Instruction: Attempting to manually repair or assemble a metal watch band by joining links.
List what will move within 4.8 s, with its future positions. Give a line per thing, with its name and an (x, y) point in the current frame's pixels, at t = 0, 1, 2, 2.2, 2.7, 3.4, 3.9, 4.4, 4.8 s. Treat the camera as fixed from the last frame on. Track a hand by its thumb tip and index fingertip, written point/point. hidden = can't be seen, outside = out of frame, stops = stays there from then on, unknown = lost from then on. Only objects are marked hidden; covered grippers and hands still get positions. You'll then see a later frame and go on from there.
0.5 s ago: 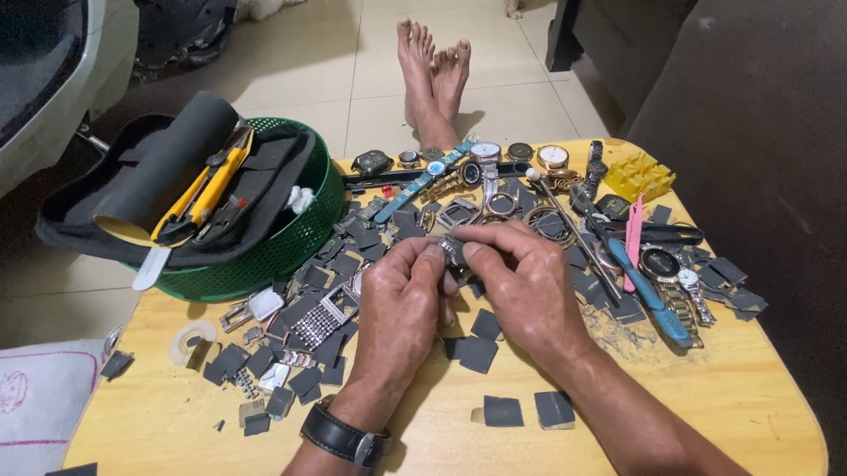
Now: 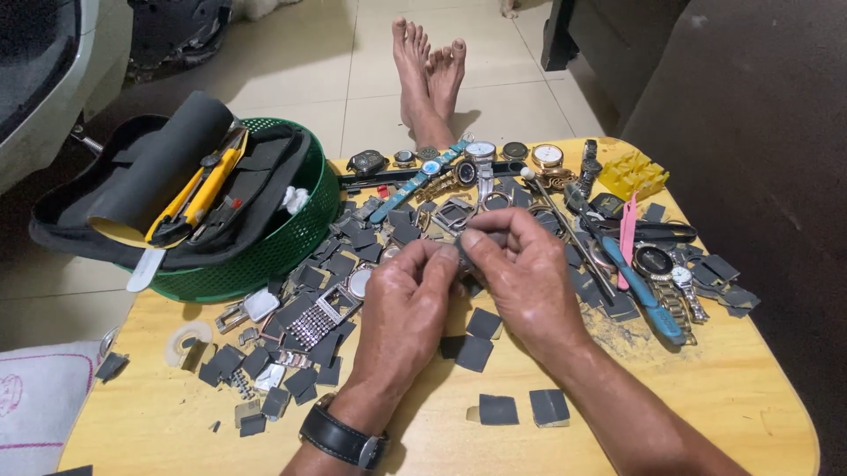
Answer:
silver watch with metal link band: (461, 264) (464, 268) (460, 266) (464, 269) (468, 257) (452, 259) (425, 253) (433, 253) (460, 279)
left hand: (447, 256)/(466, 266) (461, 274)/(478, 266) (450, 276)/(435, 224) (454, 281)/(441, 228) (452, 275)/(439, 230) (437, 265)/(429, 228) (407, 254)/(407, 223) (415, 257)/(411, 219) (450, 288)/(446, 215)
right hand: (473, 241)/(472, 222) (458, 240)/(468, 219) (452, 256)/(466, 205) (468, 235)/(482, 204) (458, 242)/(477, 207) (464, 241)/(466, 237) (479, 253)/(474, 238) (469, 272)/(463, 253) (465, 246)/(464, 232)

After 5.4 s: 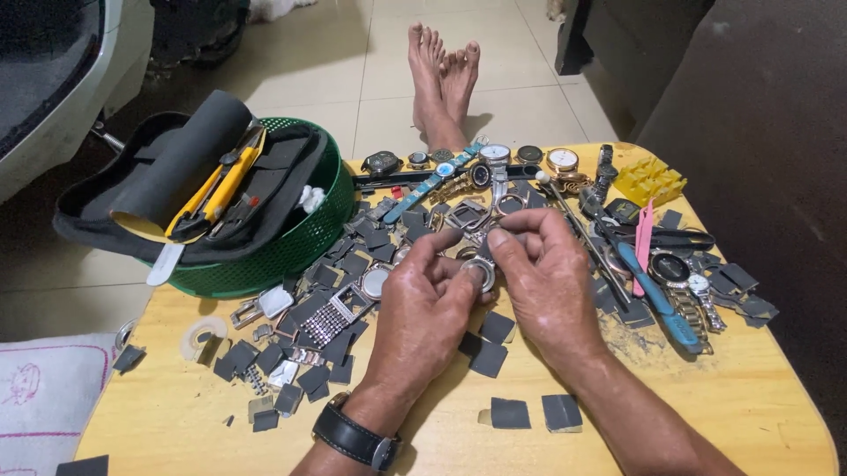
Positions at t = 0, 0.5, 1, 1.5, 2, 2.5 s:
left hand: (470, 279)/(455, 232) (467, 274)/(452, 229) (475, 277)/(462, 231) (479, 278)/(469, 233) (375, 192)/(364, 161) (470, 251)/(458, 226)
right hand: (500, 236)/(506, 223) (482, 243)/(485, 229) (494, 247)/(487, 220) (490, 243)/(489, 227) (484, 250)/(484, 236) (503, 231)/(509, 219)

